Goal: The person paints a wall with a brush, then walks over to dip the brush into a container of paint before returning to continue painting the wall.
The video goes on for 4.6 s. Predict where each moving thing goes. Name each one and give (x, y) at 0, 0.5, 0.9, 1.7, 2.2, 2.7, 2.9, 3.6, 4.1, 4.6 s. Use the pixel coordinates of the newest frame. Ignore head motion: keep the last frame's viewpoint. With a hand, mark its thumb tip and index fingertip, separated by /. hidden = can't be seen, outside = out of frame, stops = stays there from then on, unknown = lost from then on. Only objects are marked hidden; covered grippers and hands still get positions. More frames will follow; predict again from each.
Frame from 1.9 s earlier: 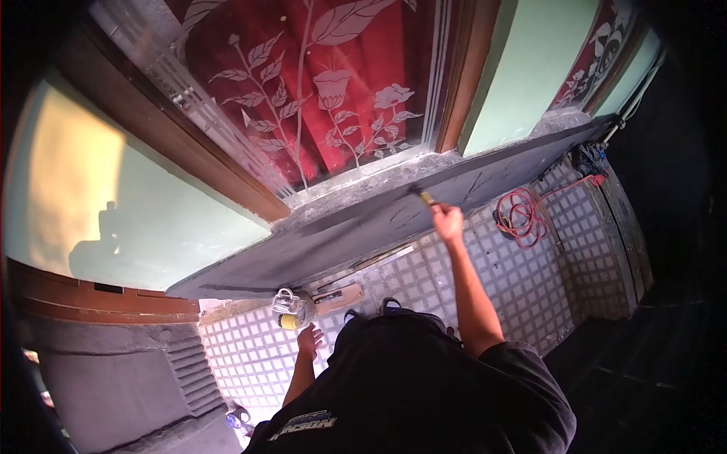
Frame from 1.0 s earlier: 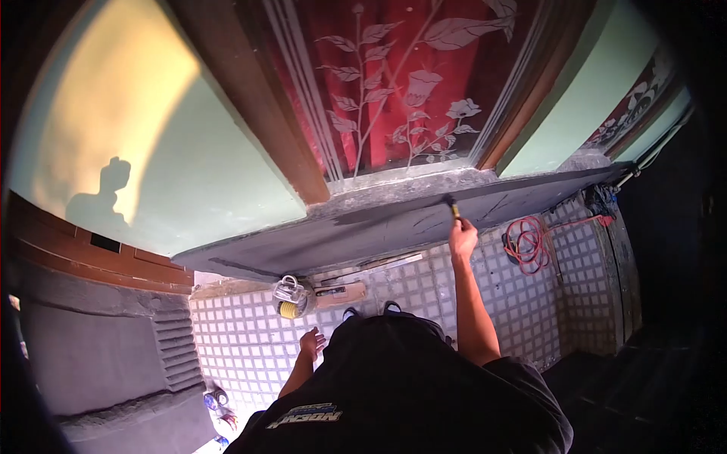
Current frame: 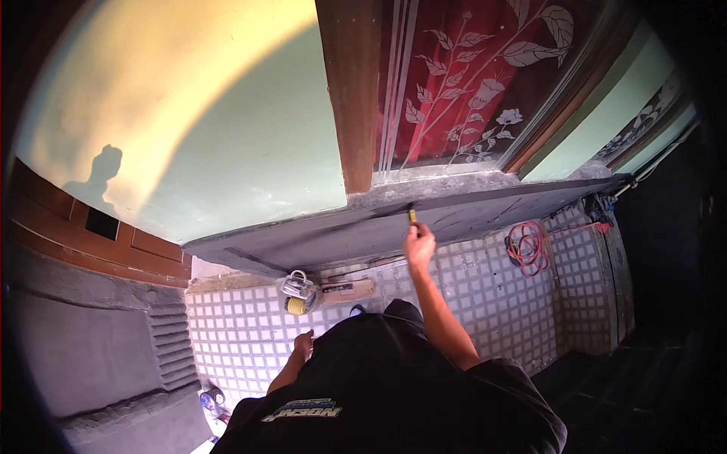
yellow-handled paintbrush: (412, 217) (434, 224) (360, 237) (368, 232) (381, 223) (428, 219) (377, 224) (399, 221) (414, 221) (358, 228)
right hand: (413, 228)/(413, 225) (432, 231)/(429, 231) (371, 243)/(364, 246) (375, 240)/(371, 244) (386, 232)/(387, 233) (422, 230)/(422, 229) (379, 234)/(380, 232) (397, 229)/(396, 231) (410, 231)/(413, 229) (370, 235)/(369, 236)

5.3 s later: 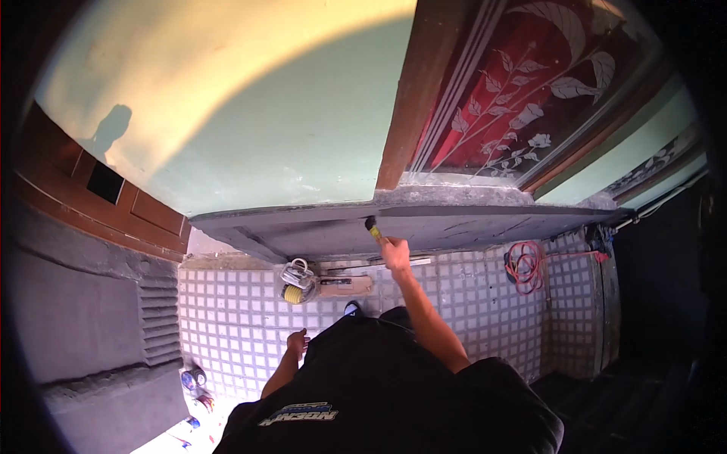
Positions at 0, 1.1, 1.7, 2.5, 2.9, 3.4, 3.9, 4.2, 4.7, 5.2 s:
yellow-handled paintbrush: (375, 232) (514, 227) (480, 223) (488, 226) (558, 280) (474, 379) (450, 375) (453, 386) (460, 420) (454, 409)
left hand: (302, 329)/(305, 334) (331, 328)/(334, 333) (364, 307)/(361, 311) (371, 306)/(370, 310) (398, 296)/(396, 300) (493, 249)/(485, 250) (519, 277)/(513, 274) (527, 301)/(521, 299) (541, 357)/(538, 353) (538, 396)/(538, 391)
right hand: (386, 236)/(386, 239) (511, 232)/(509, 233) (485, 233)/(481, 231) (493, 234)/(490, 232) (555, 284)/(550, 286) (470, 376)/(466, 376) (450, 369)/(446, 366) (454, 383)/(449, 378) (463, 416)/(463, 412) (458, 406)/(454, 404)

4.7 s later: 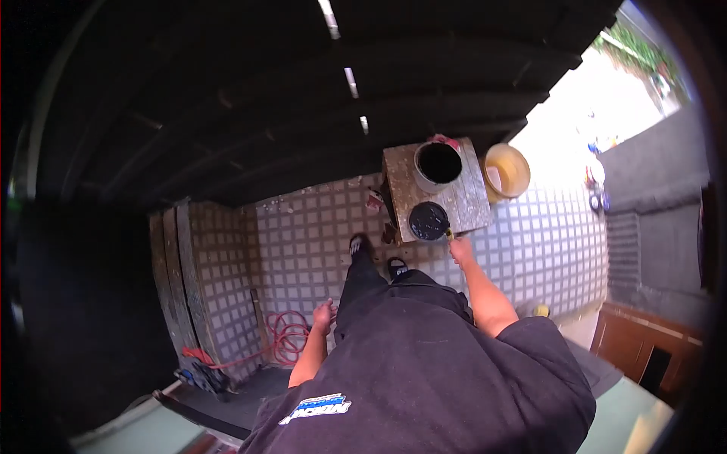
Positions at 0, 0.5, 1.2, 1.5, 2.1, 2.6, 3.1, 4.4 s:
yellow-handled paintbrush: (451, 235) (438, 236) (440, 225) (423, 222) (424, 232) (421, 228) (454, 255) (463, 419)
left hand: (328, 300)/(331, 304) (312, 234)/(309, 239) (309, 205)/(306, 209) (305, 201)/(302, 206) (308, 199)/(305, 203) (314, 190)/(312, 193) (369, 187)/(365, 190) (437, 211)/(430, 209)
right hand: (448, 241)/(447, 245) (438, 243)/(439, 242) (436, 229)/(436, 229) (422, 228)/(421, 228) (424, 231)/(417, 238) (416, 230)/(415, 233) (447, 259)/(444, 253) (458, 417)/(460, 412)

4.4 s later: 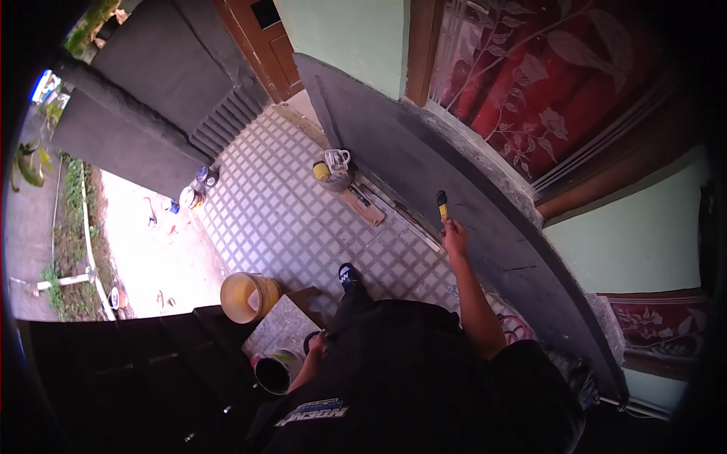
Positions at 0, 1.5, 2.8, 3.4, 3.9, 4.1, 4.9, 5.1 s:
yellow-handled paintbrush: (443, 211) (366, 110) (383, 116) (389, 123) (362, 103) (396, 125) (415, 150) (399, 130)
left hand: (301, 362)/(304, 364) (257, 194)/(258, 200) (261, 146)/(261, 153) (268, 139)/(268, 145) (277, 140)/(277, 146) (280, 140)/(280, 147) (286, 151)/(286, 158) (284, 147)/(284, 153)
right hand: (444, 220)/(439, 221) (362, 119)/(362, 120) (374, 122)/(373, 123) (378, 125)/(377, 128) (356, 111)/(354, 111) (389, 131)/(387, 130) (403, 150)/(404, 152) (389, 133)/(391, 135)

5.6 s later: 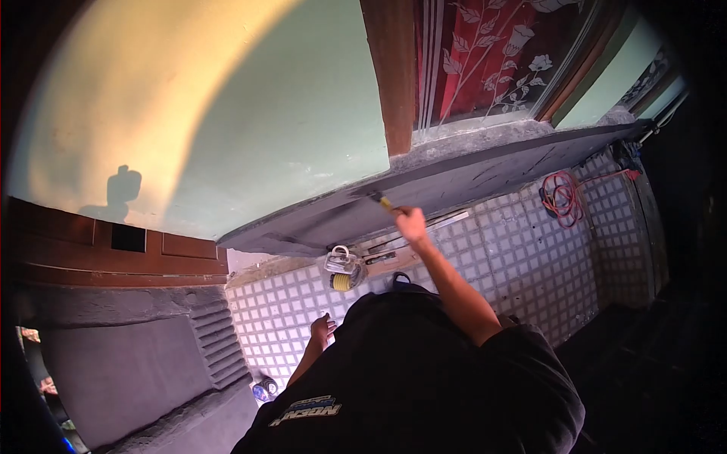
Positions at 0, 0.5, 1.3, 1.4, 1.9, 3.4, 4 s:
yellow-handled paintbrush: (385, 202) (407, 197) (352, 213) (322, 226) (394, 199) (364, 209) (399, 199)
left hand: (325, 313)/(328, 317) (323, 311)/(327, 314) (310, 310)/(314, 314) (306, 311)/(311, 315) (294, 319)/(298, 321) stops
right hand: (395, 212)/(393, 213) (410, 207)/(408, 209) (357, 222)/(358, 220) (333, 232)/(334, 230) (391, 211)/(387, 212) (362, 219)/(358, 219) (390, 212)/(391, 212)

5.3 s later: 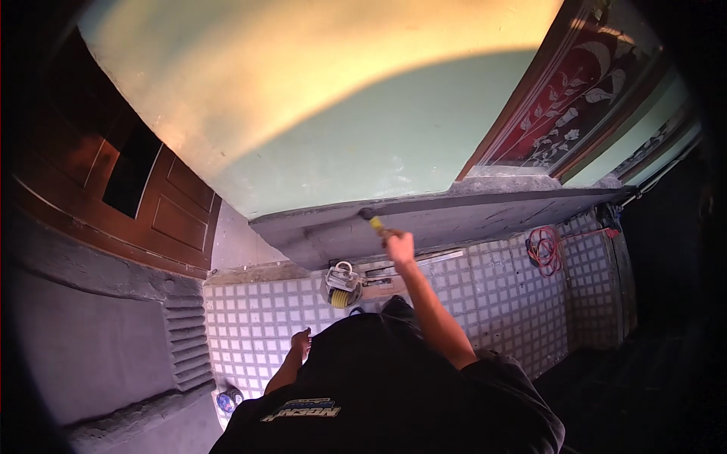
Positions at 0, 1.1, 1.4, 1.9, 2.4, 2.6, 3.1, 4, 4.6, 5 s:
yellow-handled paintbrush: (376, 222) (429, 220) (355, 226) (423, 222) (368, 227) (421, 221) (340, 236) (386, 226) (451, 216) (440, 216)
left hand: (306, 327)/(309, 331) (306, 327)/(308, 331) (303, 328)/(305, 332) (301, 333)/(303, 338) (302, 332)/(306, 336) (306, 336)/(310, 340) (316, 349)/(318, 353) (323, 338)/(325, 342) (325, 337)/(327, 340) (327, 328)/(328, 331)
right hand: (383, 233)/(379, 236) (423, 230)/(418, 229) (365, 235)/(359, 238) (417, 230)/(412, 228) (375, 236)/(369, 239) (419, 229)/(414, 230) (355, 243)/(352, 242) (402, 235)/(397, 234) (451, 224)/(446, 228) (446, 225)/(441, 224)

